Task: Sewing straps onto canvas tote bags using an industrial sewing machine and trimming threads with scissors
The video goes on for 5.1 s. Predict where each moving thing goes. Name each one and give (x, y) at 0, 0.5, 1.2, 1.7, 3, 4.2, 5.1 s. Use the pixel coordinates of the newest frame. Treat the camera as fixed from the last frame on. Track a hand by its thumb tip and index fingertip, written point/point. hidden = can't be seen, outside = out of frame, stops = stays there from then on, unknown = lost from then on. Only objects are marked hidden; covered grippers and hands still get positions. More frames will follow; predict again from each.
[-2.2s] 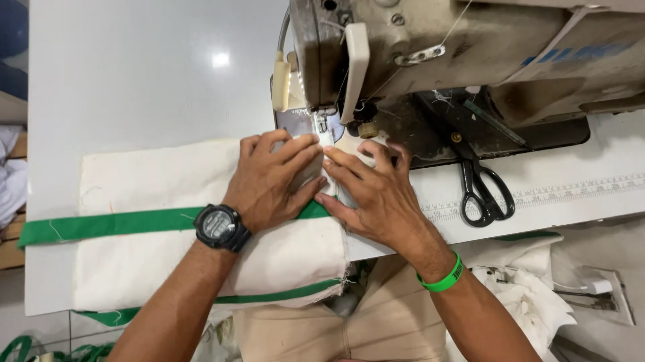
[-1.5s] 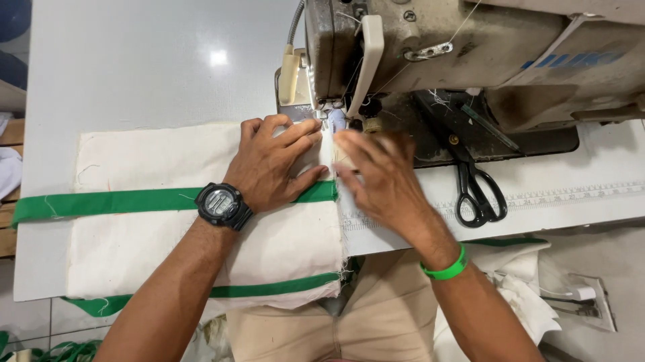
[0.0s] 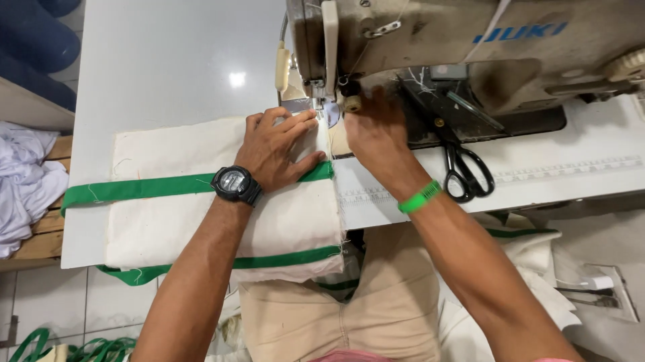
white canvas tote bag with green straps: (224, 205) (226, 201) (228, 200) (227, 200) (232, 226) (235, 232) (231, 240)
left hand: (322, 153)/(316, 124) (325, 155)/(316, 125) (324, 153)/(317, 112) (324, 229)/(321, 205) (357, 343)/(355, 334) (346, 334)/(346, 330) (349, 340)/(348, 333)
right hand: (356, 122)/(359, 120) (518, 117)/(569, 82) (477, 177)/(504, 149) (340, 294)/(336, 260) (351, 317)/(343, 317) (353, 328)/(347, 329) (360, 322)/(357, 312)

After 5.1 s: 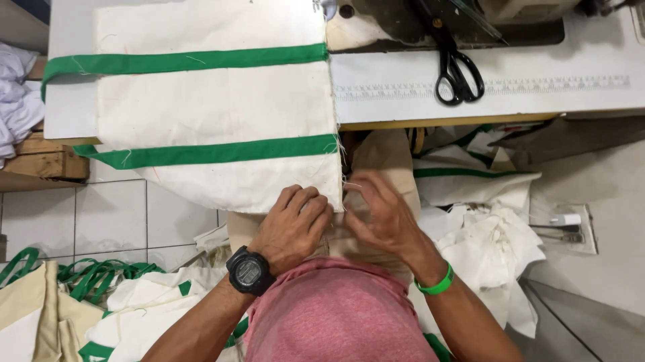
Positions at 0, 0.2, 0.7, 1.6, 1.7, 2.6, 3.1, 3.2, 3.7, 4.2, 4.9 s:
white canvas tote bag with green straps: (217, 104) (212, 100) (212, 93) (213, 59) (212, 57) (210, 25) (209, 31) (205, 25) (206, 23) (204, 16) (204, 16)
left hand: (328, 213)/(328, 210) (328, 210)/(326, 210) (323, 80)/(321, 41) (322, 58)/(321, 20) (321, 55)/(321, 18) (317, 34)/outside (317, 36)/(315, 22) (319, 46)/(322, 22) (320, 44)/(319, 24) (318, 33)/(308, 14) outside
right hand: (340, 203)/(337, 191) (339, 169)/(318, 156) (330, 154)/(317, 146) (331, 112)/(320, 110) (333, 108)/(320, 107) (329, 78)/(316, 78) (335, 83)/(315, 77) (324, 77)/(313, 77) (325, 72)/(311, 73) (325, 57)/(311, 55) (341, 48)/(316, 45)

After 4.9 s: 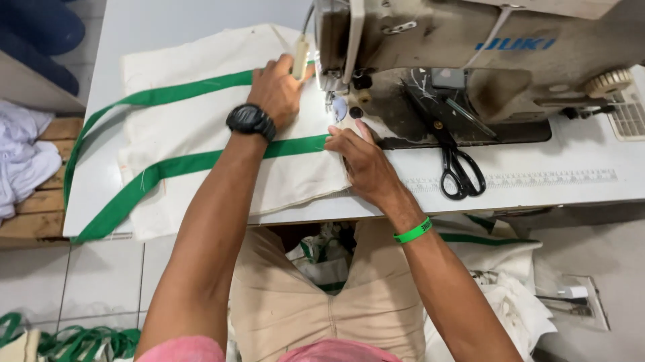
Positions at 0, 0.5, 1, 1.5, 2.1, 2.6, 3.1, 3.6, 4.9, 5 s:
white canvas tote bag with green straps: (227, 126) (225, 120) (229, 124) (224, 120) (215, 120) (212, 122) (204, 109) (233, 124) (225, 123) (231, 125)
left hand: (306, 87)/(314, 74) (301, 76)/(299, 86) (251, 120)/(221, 86) (237, 142)/(214, 101) (56, 192)/(86, 190) (74, 181)/(76, 183) (68, 217)/(53, 208) (318, 49)/(332, 50) (276, 33)/outside (304, 63)/(328, 21)
right hand: (351, 152)/(329, 153) (352, 152)/(327, 151) (347, 154)/(328, 152) (338, 152)/(321, 152) (322, 154)/(314, 147) (314, 158)/(311, 145) (313, 155)/(310, 142) (315, 152)/(310, 140) stops

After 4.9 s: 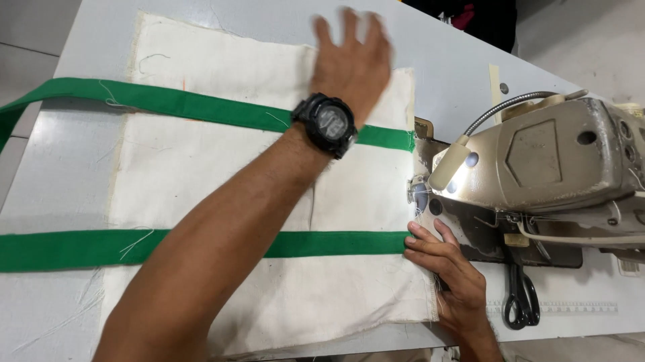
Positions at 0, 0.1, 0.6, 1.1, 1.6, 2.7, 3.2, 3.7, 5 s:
white canvas tote bag with green straps: (270, 184) (273, 183) (275, 182) (275, 182) (294, 188) (327, 223) (333, 206) (343, 172) (327, 150)
left hand: (362, 80)/(381, 31) (382, 126)/(433, 92) (365, 124)/(367, 133) (343, 143)/(352, 134) (370, 119)/(355, 108) (406, 310)/(424, 269) (407, 316)/(423, 258) (407, 285)/(420, 226) (398, 272)/(417, 217)
right hand: (408, 274)/(406, 255) (410, 273)/(406, 254) (411, 274)/(406, 256) (412, 271)/(406, 255) (431, 268)/(415, 260) (426, 331)/(425, 327) (432, 354)/(429, 329) (426, 316)/(432, 294) (422, 234)/(430, 237)

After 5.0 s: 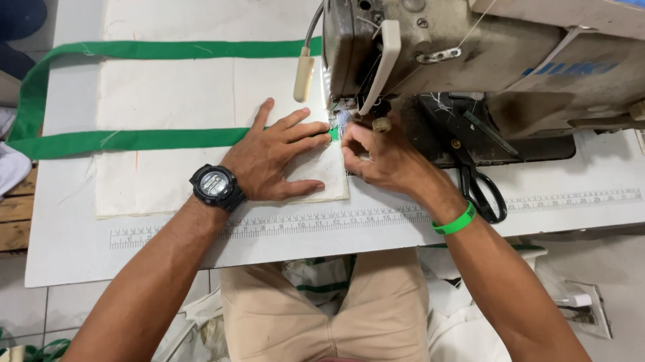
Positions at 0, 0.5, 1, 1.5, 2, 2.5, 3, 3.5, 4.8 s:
left hand: (320, 187)/(330, 135) (320, 187)/(330, 137) (320, 186)/(330, 136) (318, 177)/(330, 129) (324, 180)/(323, 177) (329, 185)/(328, 180) (328, 181)/(326, 178) (328, 176)/(324, 172) (326, 163)/(328, 150)
right hand: (345, 151)/(352, 151) (340, 151)/(335, 136) (342, 152)/(337, 136) (335, 161)/(339, 129) (359, 189)/(347, 175) (368, 183)/(355, 175) (356, 194)/(352, 187) (345, 182)/(344, 181) (348, 193)/(345, 189)

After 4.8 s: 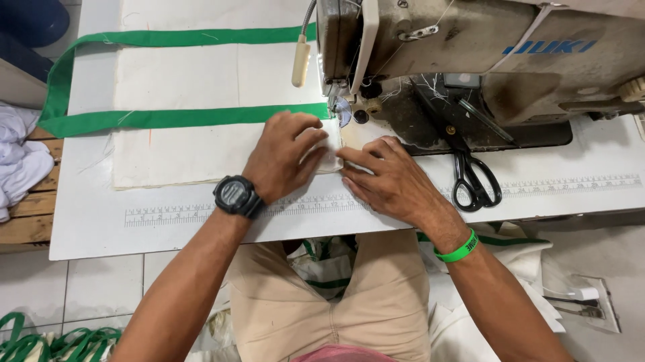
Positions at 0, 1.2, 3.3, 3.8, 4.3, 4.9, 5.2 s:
white canvas tote bag with green straps: (224, 77) (224, 53) (209, 22) (215, 26) (174, 173) (200, 194) (226, 215)
left hand: (325, 150)/(327, 137) (323, 138)/(323, 118) (305, 91)/(310, 69) (230, 68)/(223, 39) (254, 183)/(217, 176) (332, 173)/(321, 121) (346, 172)/(331, 120)
right hand: (345, 176)/(342, 172) (341, 157)/(335, 149) (633, 117)/outside unknown

